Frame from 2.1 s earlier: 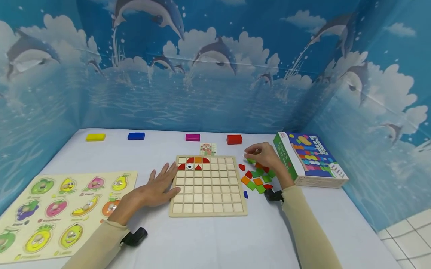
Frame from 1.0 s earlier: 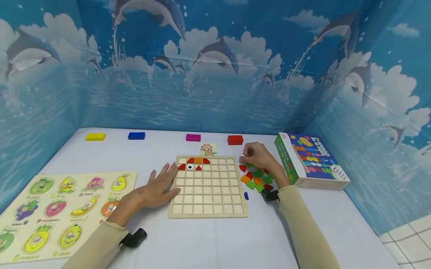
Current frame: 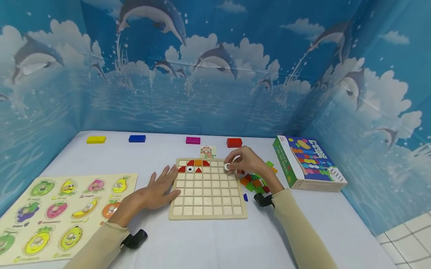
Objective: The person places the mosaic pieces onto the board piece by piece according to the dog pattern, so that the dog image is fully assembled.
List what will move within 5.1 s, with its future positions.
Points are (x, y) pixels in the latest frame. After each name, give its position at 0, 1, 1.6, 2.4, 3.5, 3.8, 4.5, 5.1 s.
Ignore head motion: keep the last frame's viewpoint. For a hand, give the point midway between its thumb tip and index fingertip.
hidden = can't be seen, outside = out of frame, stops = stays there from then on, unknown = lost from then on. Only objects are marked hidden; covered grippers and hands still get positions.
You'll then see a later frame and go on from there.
white eye tile: (227, 167) (209, 168) stops
red quarter-circle tile: (242, 170) (242, 170) (242, 170) (242, 170) (242, 170) (242, 170) (244, 169) (230, 171)
right hand: (233, 166) (214, 165) (211, 167) (213, 167) (250, 169) (251, 169) (250, 171) (236, 170)

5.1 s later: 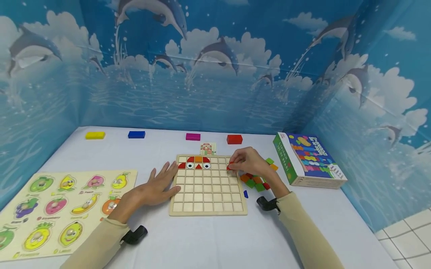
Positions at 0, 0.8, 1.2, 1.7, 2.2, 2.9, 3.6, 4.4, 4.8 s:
red quarter-circle tile: (230, 167) (212, 165) stops
green square tile: hidden hidden hidden hidden hidden (248, 163) (248, 163) (247, 165) (236, 168)
right hand: (236, 167) (220, 165) (222, 167) (221, 169) (222, 166) (255, 161) (254, 165) (255, 166) (245, 166)

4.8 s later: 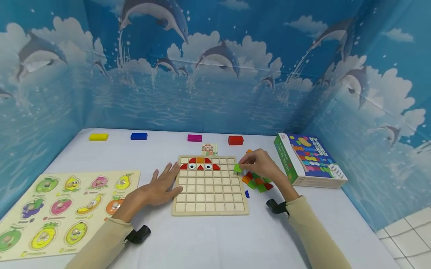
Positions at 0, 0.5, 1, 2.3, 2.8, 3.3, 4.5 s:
green square tile: (238, 168) (196, 175) (184, 173) stops
right hand: (246, 166) (204, 173) (192, 171) (238, 165) (255, 168) (255, 174) (253, 171)

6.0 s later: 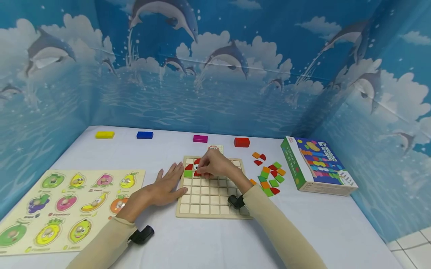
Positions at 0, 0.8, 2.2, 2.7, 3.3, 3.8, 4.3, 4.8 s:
red quarter-circle tile: (275, 191) (275, 191) (275, 191) (275, 191) (275, 191) (278, 195) (274, 190) (271, 182)
right hand: (204, 173) (203, 173) (253, 167) (271, 169) (281, 188) (279, 190) (279, 191) (276, 185)

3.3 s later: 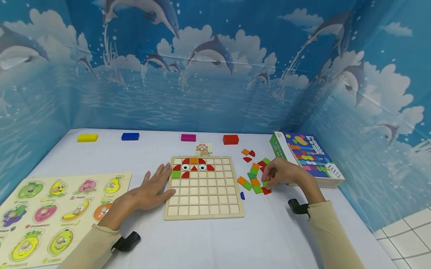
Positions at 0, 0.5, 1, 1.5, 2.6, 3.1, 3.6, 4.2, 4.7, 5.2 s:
red quarter-circle tile: (266, 191) (267, 192) (263, 186) (260, 179) (203, 175) stops
right hand: (270, 184) (268, 186) (269, 188) (266, 181) (210, 172) (211, 174) (210, 176) (211, 173) (247, 170) (260, 169)

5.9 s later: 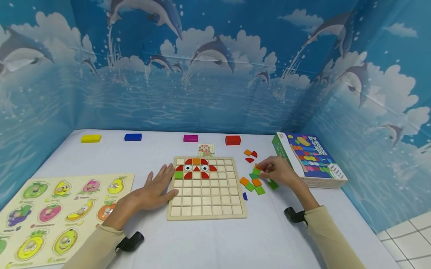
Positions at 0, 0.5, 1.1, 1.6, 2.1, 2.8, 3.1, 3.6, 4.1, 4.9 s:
green square tile: (257, 172) (256, 173) (255, 172) (222, 175) (214, 174) stops
right hand: (265, 171) (265, 175) (264, 170) (233, 174) (222, 171) (224, 170) (224, 170) (249, 171) (260, 179) (261, 181)

